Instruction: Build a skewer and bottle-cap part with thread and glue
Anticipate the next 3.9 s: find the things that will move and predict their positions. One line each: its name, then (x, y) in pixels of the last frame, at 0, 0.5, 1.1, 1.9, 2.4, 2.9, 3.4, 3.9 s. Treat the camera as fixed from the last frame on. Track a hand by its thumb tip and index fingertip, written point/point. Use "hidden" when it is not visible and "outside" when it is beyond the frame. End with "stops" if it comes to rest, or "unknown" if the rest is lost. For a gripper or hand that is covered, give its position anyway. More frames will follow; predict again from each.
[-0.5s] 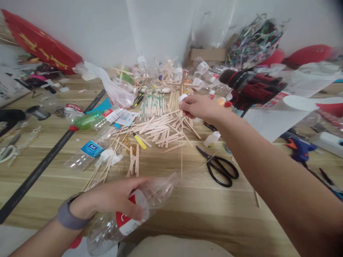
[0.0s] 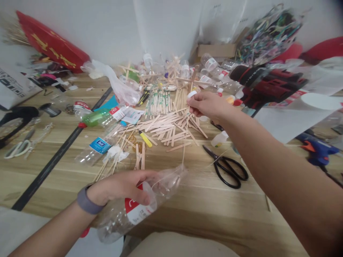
clear plastic bottle with red and white label: (140, 204) (145, 182) (153, 164) (152, 164) (152, 167) (151, 168) (149, 177) (147, 180)
skewer with white bottle cap and crossed stick propeller: (189, 114) (183, 123) (180, 123) (183, 117) (191, 116) (192, 117) (194, 126) (184, 134)
left hand: (154, 205)/(167, 182) (154, 162)/(169, 156) (157, 139)/(170, 150) (153, 142)/(174, 146) (157, 150)/(179, 148) (157, 153)/(179, 145) (156, 161)/(175, 146) (156, 164)/(176, 153)
right hand: (185, 102)/(191, 108) (177, 114)/(186, 121) (175, 118)/(185, 123) (177, 112)/(190, 126) (182, 115)/(201, 130) (190, 118)/(204, 136) (192, 125)/(200, 145) (197, 134)/(194, 146)

